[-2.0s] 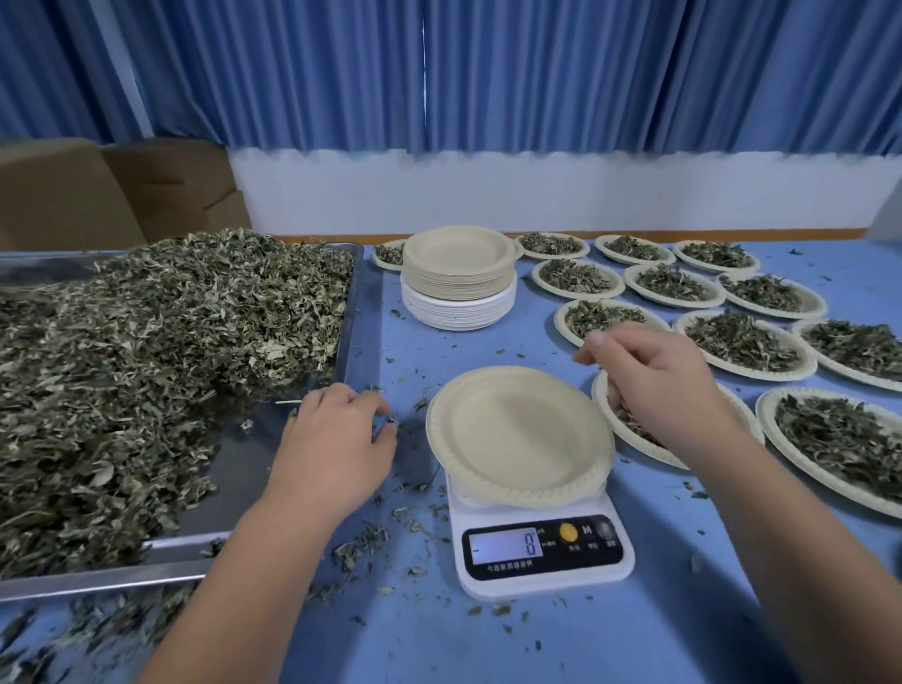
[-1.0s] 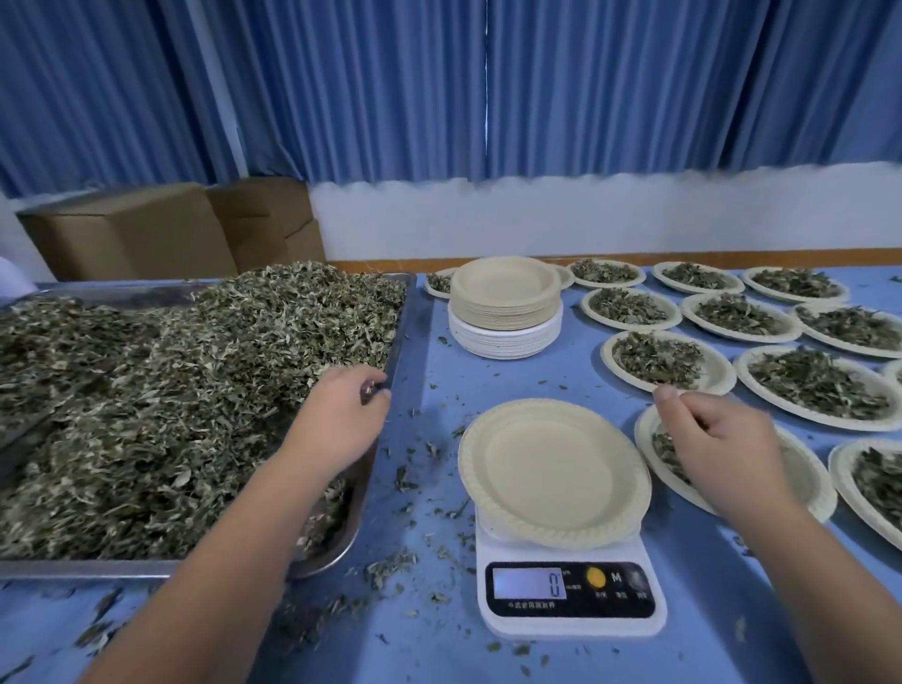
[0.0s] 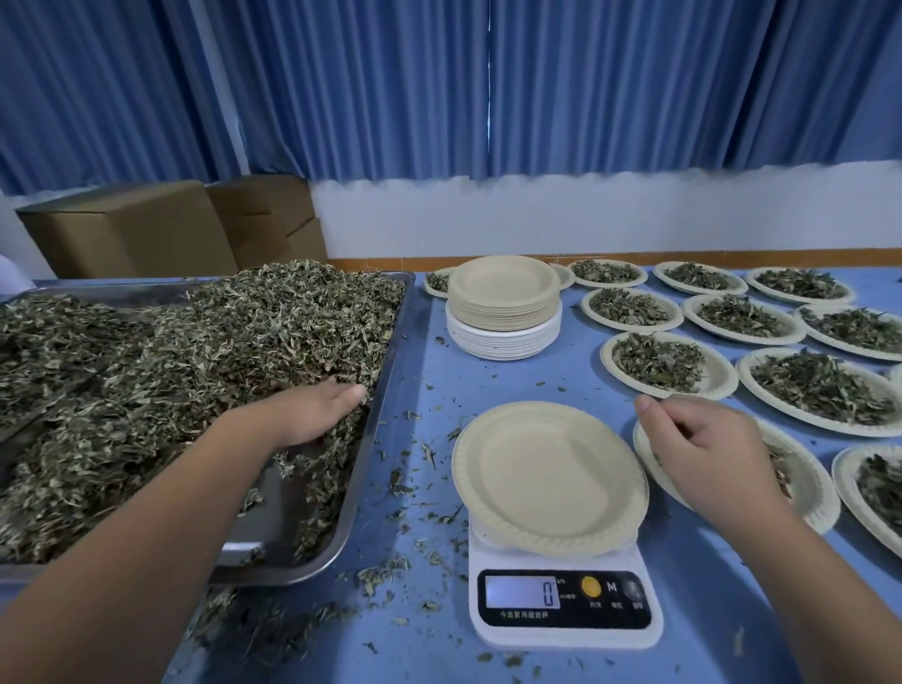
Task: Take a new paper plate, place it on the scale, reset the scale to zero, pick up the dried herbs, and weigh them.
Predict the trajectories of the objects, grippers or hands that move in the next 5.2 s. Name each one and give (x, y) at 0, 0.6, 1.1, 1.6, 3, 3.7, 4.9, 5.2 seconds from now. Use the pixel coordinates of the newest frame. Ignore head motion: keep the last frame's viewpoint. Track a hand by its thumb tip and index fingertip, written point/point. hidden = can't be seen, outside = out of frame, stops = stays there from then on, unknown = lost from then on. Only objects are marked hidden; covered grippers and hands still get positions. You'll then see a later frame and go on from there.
handful of dried herbs: hidden hidden (312, 516) (310, 541) (562, 473) stops
left hand: (366, 389)/(357, 382) (371, 473)/(360, 466) (360, 543)/(351, 524) (346, 551)/(326, 554) (597, 461)/(585, 406) (358, 376)/(367, 319) (348, 403)/(366, 377) (344, 394)/(348, 375)
right hand: (641, 401)/(682, 451) (649, 401)/(690, 457) (646, 404)/(698, 462) (648, 404)/(697, 462) (640, 405)/(684, 460) (630, 405)/(678, 461) (624, 409)/(674, 465) (625, 412)/(676, 467)

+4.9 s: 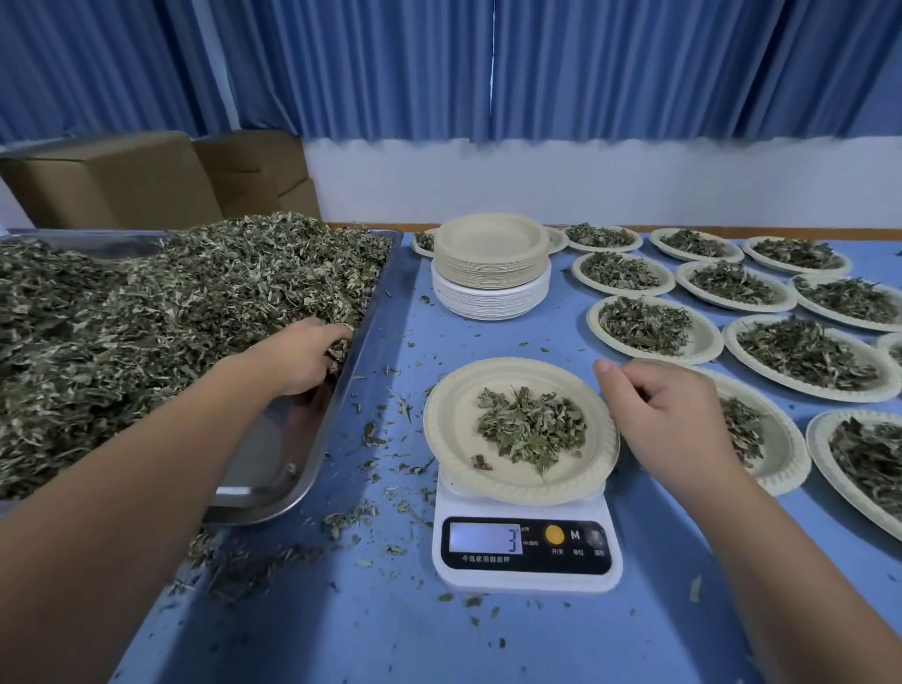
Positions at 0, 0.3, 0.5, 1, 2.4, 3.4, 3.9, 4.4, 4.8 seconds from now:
handful of dried herbs: (338, 351) (327, 344) (312, 349) (290, 357) (500, 366) (499, 387) stops
left hand: (327, 358)/(346, 332) (321, 347)/(327, 329) (314, 351)/(302, 345) (295, 368)/(278, 376) (540, 364)/(549, 343) (557, 389)/(570, 345) (330, 367)/(304, 371) (357, 354)/(337, 342) (339, 364)/(312, 408)

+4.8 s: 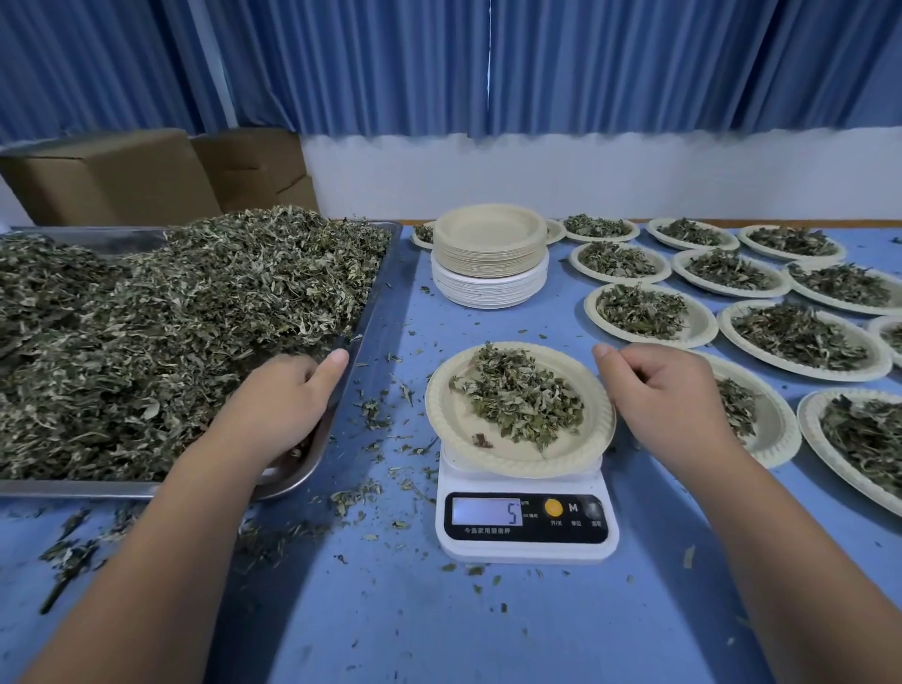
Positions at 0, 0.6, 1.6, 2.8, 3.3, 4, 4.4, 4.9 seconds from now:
handful of dried herbs: hidden (309, 418) (285, 438) (509, 374) (502, 353) (503, 395) (503, 395) hidden
left hand: (343, 348)/(316, 393) (355, 399)/(334, 406) (323, 416)/(278, 471) (566, 365)/(562, 372) (543, 332)/(552, 352) (555, 347)/(490, 354) (480, 333)/(455, 324) (359, 322)/(350, 335)

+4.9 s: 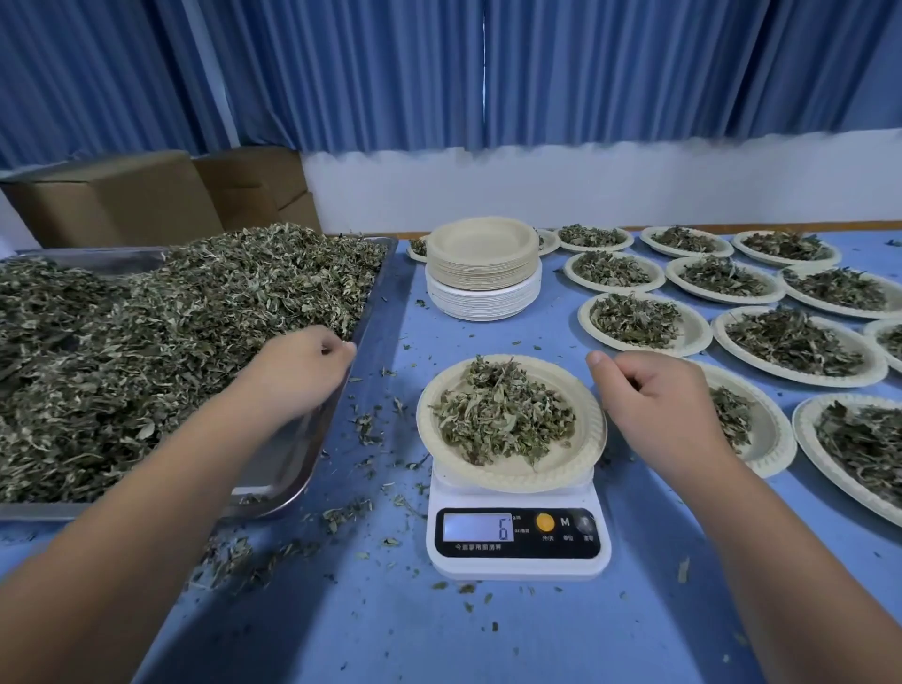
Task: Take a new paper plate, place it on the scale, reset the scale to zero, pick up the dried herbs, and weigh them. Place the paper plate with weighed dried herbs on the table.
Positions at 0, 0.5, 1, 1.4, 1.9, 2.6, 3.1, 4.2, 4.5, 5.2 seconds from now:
beige paper plate: (512, 422) (512, 422) (512, 422) (512, 422) (512, 422) (655, 384) outside outside outside hidden
left hand: (350, 338)/(343, 350) (337, 356)/(340, 314) (326, 363)/(343, 336) (317, 366)/(338, 339) (416, 358)/(407, 358) (548, 364)/(574, 376) (885, 419)/outside (826, 492)/(892, 498) (774, 413)/(826, 404) (365, 372)/(376, 365)
right hand: (595, 354)/(639, 405) (588, 355)/(635, 403) (590, 354)/(637, 405) (597, 356)/(629, 405) (604, 399)/(617, 426) (748, 379)/(739, 388) outside outside outside (546, 293)/(542, 310)

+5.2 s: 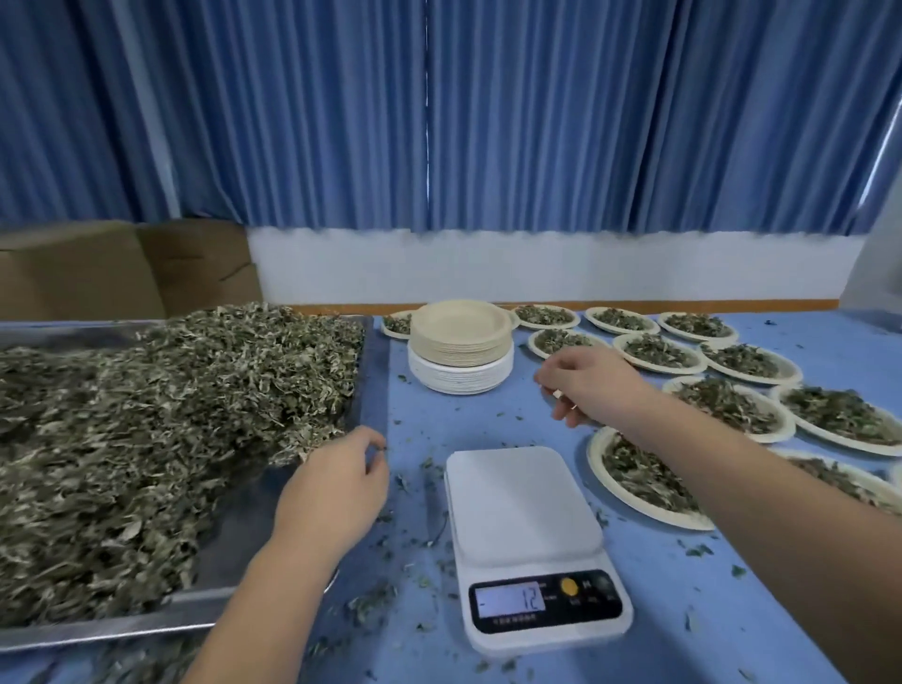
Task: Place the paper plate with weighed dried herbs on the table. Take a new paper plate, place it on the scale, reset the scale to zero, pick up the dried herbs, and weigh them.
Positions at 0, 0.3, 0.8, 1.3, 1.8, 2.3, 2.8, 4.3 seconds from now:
beige paper plate: (461, 322) (461, 322) (454, 322) (463, 310) (521, 443) (519, 495) stops
left hand: (379, 449)/(388, 443) (385, 448)/(388, 428) (385, 446)/(385, 439) (383, 447)/(388, 434) (380, 455)/(386, 447) (377, 455)/(386, 468) (378, 459)/(388, 468) (326, 393)/(322, 372)
right hand: (542, 372)/(539, 387) (472, 342)/(475, 338) (470, 334)/(462, 345) (483, 331)/(483, 338) (580, 499)/(554, 493) (589, 521)/(556, 514) (596, 415)/(591, 436) (592, 422)/(580, 439)

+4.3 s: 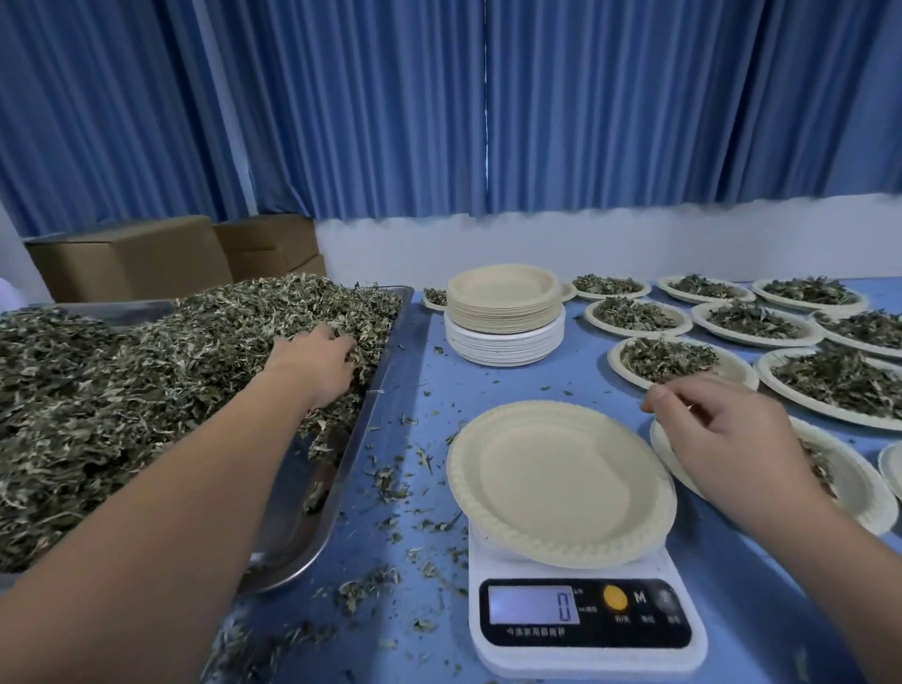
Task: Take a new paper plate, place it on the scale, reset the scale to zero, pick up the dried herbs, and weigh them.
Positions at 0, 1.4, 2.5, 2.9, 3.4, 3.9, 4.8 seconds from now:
handful of dried herbs: hidden hidden (279, 429) (543, 375) (526, 462) stops
left hand: (350, 359)/(349, 339) (358, 467)/(347, 460) (307, 418)/(295, 468) (569, 365)/(533, 396) (611, 405)/(579, 377) (338, 382)/(352, 340) (346, 398)/(342, 389)

